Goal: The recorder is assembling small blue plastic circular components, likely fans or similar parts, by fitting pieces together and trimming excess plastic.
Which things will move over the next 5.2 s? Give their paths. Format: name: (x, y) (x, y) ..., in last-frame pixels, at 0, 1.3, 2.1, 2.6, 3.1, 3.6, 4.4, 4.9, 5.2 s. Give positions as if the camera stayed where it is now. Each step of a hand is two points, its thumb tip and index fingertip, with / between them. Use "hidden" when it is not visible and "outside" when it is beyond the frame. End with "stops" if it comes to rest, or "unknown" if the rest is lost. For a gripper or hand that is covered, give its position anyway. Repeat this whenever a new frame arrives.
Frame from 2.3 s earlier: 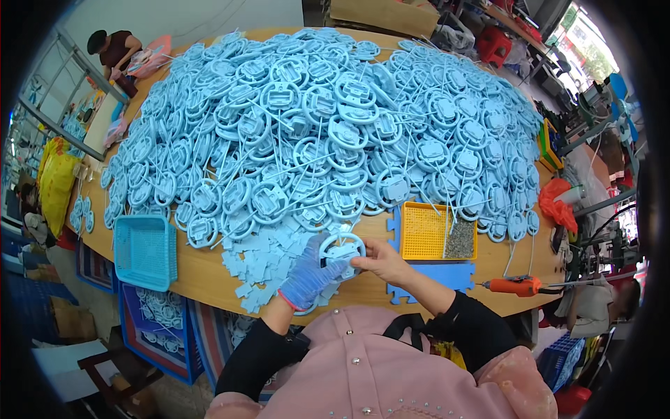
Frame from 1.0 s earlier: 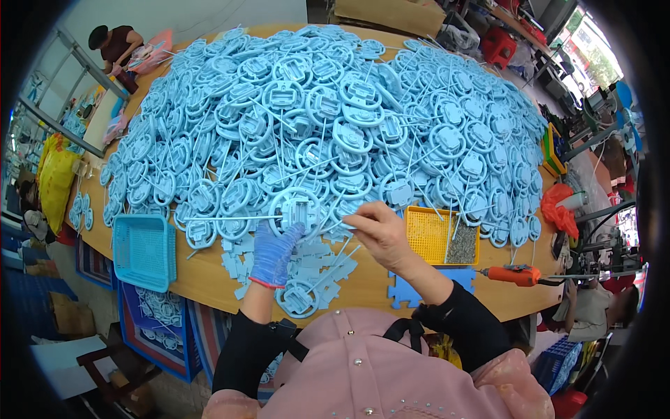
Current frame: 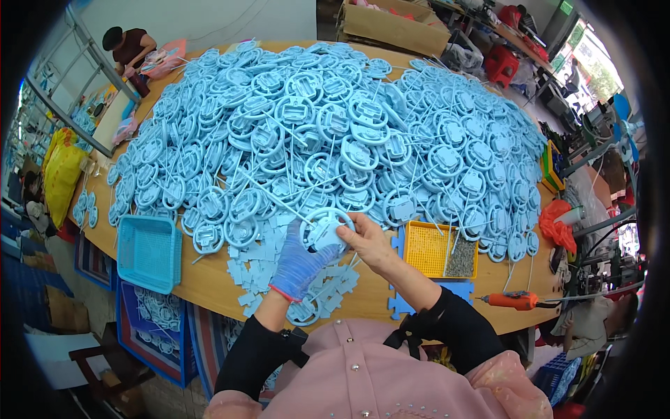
blue plastic ring with stick: (326, 230) (429, 221) stops
blue plastic ring with stick: (301, 308) (323, 260) (344, 230) (381, 221) hidden hidden hidden hidden hidden
blue plastic ring with stick: hidden hidden hidden hidden (319, 227) (246, 273) (322, 245) (330, 244) (338, 241)
small blue cover plate: (328, 234) (429, 222) stops
small blue cover plate: hidden (361, 244) (350, 234) (383, 223) hidden hidden hidden hidden hidden
left hand: (337, 245)/(317, 221) (313, 256)/(314, 241) (343, 237)/(332, 220) (374, 245)/(360, 223) (383, 247)/(382, 222) (231, 276)/(246, 263) (328, 259)/(313, 236) (337, 253)/(324, 237) (339, 246)/(329, 234)
right hand: (338, 229)/(337, 221) (368, 245)/(369, 240) (358, 235)/(362, 215) (392, 226)/(394, 218) (392, 242)/(393, 242) (339, 306)/(335, 297) (337, 252)/(338, 254) (343, 247)/(341, 241) (348, 246)/(350, 241)

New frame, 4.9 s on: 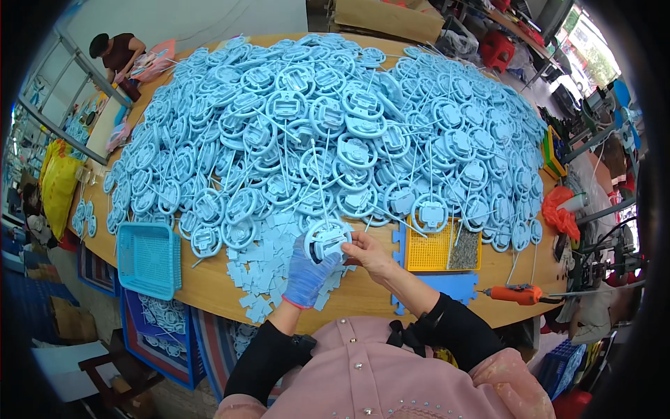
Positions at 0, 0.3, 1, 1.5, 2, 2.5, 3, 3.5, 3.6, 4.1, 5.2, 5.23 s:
blue plastic ring with stick: (329, 242) (337, 239) (429, 151) (429, 151) (429, 151) (429, 151) (429, 151) (429, 151) (429, 151) (429, 151) hidden hidden
blue plastic ring with stick: hidden hidden (296, 216) (305, 238) (292, 282) (319, 267) (314, 243) (316, 250) (316, 250) (320, 246) hidden hidden
small blue cover plate: hidden hidden hidden hidden (340, 249) (333, 252) (325, 255) (321, 251) (321, 251) (320, 248) hidden hidden
left hand: (336, 251)/(322, 235) (338, 244)/(328, 231) (316, 204)/(294, 203) (296, 230)/(290, 224) (285, 291)/(285, 267) (310, 268)/(323, 253) (312, 258)/(301, 239) (320, 266)/(308, 244) (320, 266)/(308, 245) (323, 256)/(307, 238) (300, 252)/(299, 235) (307, 258)/(304, 239)
right hand: (342, 244)/(340, 238) (347, 243)/(349, 237) (350, 271)/(350, 256) (343, 271)/(341, 265) (348, 257)/(347, 251) (335, 273)/(321, 269) (332, 263)/(335, 267) (332, 260)/(344, 252) (332, 257)/(343, 244) (331, 252)/(332, 246) (362, 251)/(360, 248) (363, 245)/(358, 244)

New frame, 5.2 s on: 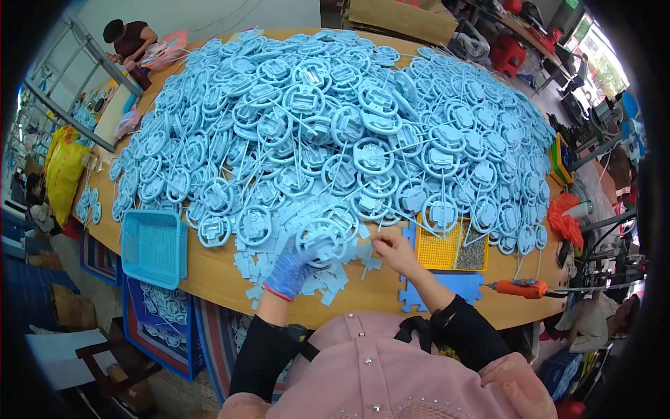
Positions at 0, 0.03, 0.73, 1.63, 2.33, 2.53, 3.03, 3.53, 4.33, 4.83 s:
blue plastic ring with stick: (321, 243) (323, 244) (343, 259) (343, 245) (352, 244) (393, 202) (433, 173) stops
blue plastic ring with stick: (254, 224) (254, 224) (254, 224) (254, 224) (254, 224) (254, 224) (252, 220) (271, 242) (351, 250) (349, 227)
small blue cover plate: (363, 249) (362, 248) (350, 265) (350, 250) (353, 247) (396, 204) hidden hidden hidden hidden
small blue cover plate: hidden hidden hidden hidden hidden hidden (367, 261) (371, 255) (356, 247) (353, 234)
left hand: (311, 245)/(310, 227) (318, 251)/(315, 231) (339, 264)/(338, 246) (340, 257)/(332, 236) (352, 249)/(338, 230) (334, 246)/(319, 227) (275, 230)/(245, 203) (262, 258)/(258, 227) (331, 247)/(348, 243) (348, 244)/(341, 222)
right hand: (372, 246)/(370, 243) (373, 240)/(368, 239) (351, 252)/(358, 238) (364, 251)/(365, 256) (365, 251)/(363, 243) (410, 212)/(410, 206) (373, 270)/(372, 257) (376, 259)/(375, 252) (366, 247)/(366, 238) (362, 234)/(361, 236)

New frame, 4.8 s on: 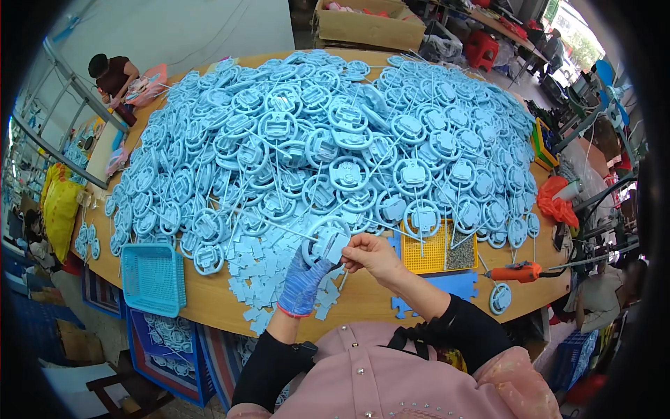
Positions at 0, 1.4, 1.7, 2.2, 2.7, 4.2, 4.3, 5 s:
blue plastic ring with stick: hidden (275, 234) (281, 261) (313, 246) (352, 232) hidden hidden hidden
small blue cover plate: hidden hidden hidden (318, 246) (353, 233) hidden hidden hidden
left hand: (331, 259)/(323, 239) (268, 242)/(271, 221) (274, 274)/(270, 253) (312, 254)/(302, 240) (351, 239)/(335, 221) (293, 257)/(287, 241) (290, 259)/(284, 242) (314, 257)/(310, 234)
right hand: (345, 247)/(344, 249) (339, 274)/(341, 260) (338, 253)/(340, 248) (326, 255)/(325, 238) (367, 227)/(368, 222) (289, 271)/(292, 267) (290, 269)/(293, 265) (335, 249)/(335, 252)

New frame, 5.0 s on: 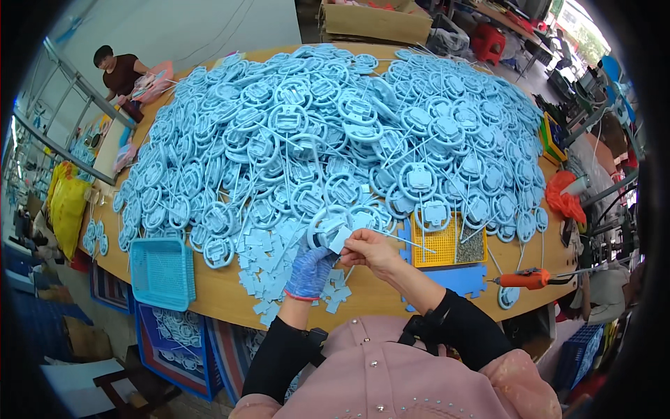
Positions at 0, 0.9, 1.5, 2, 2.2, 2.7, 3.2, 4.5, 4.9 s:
blue plastic ring with stick: (331, 230) (353, 227) (364, 207) stops
blue plastic ring with stick: (218, 251) (218, 251) (221, 254) (265, 310) (290, 284) (290, 242) (308, 237) hidden hidden
blue plastic ring with stick: hidden hidden hidden hidden hidden (231, 220) (231, 220) (244, 240) (296, 278)
small blue cover plate: (340, 240) (353, 231) (364, 207) stops
left hand: (326, 248)/(322, 225) (352, 238)/(341, 222) (220, 245)/(213, 246) (267, 306)/(258, 302) (297, 284)/(272, 277) (291, 250)/(281, 238) (315, 249)/(301, 234) (240, 235)/(238, 229) (290, 279)/(289, 264)
right hand: (347, 239)/(347, 243) (368, 232)/(370, 230) (337, 270)/(329, 259) (340, 248)/(330, 241) (343, 247)/(332, 238) (320, 237)/(323, 234) (327, 239)/(330, 244) (341, 256)/(342, 245) (337, 254)/(340, 246)

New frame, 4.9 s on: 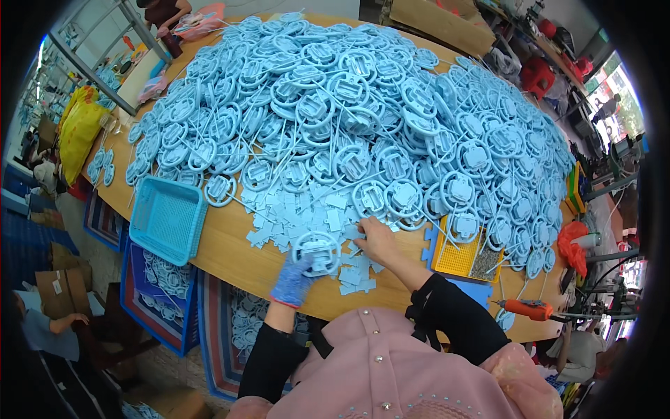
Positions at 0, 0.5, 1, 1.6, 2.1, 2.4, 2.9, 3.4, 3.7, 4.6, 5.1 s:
blue plastic ring with stick: (316, 253) (350, 239) (372, 226) hidden hidden hidden hidden hidden hidden hidden hidden
blue plastic ring with stick: (370, 198) (370, 198) (370, 198) (367, 200) (350, 227) (352, 239) (358, 236) (379, 219) (490, 162) hidden hidden
small blue cover plate: hidden (359, 241) (373, 229) hidden hidden hidden hidden hidden hidden hidden hidden
small blue cover plate: hidden hidden hidden hidden (375, 228) (359, 243) (365, 241) (380, 222) (490, 164) hidden hidden
left hand: (310, 253)/(310, 237) (346, 239)/(345, 229) (372, 230)/(363, 217) (372, 197)/(347, 191) (350, 221)/(340, 209) (346, 239)/(339, 224) (355, 237)/(345, 222) (379, 227)/(367, 206) (409, 216)/(403, 192) (403, 211)/(397, 168) (266, 266)/(269, 249)
right hand: (359, 238)/(364, 231) (366, 249)/(364, 239) (386, 229)/(381, 229) (383, 258)/(377, 244) (376, 245)/(380, 227) (359, 254)/(363, 236) (367, 252)/(369, 231) (388, 228)/(385, 222) (481, 187)/(478, 180) (462, 186)/(460, 164) (370, 269)/(371, 256)

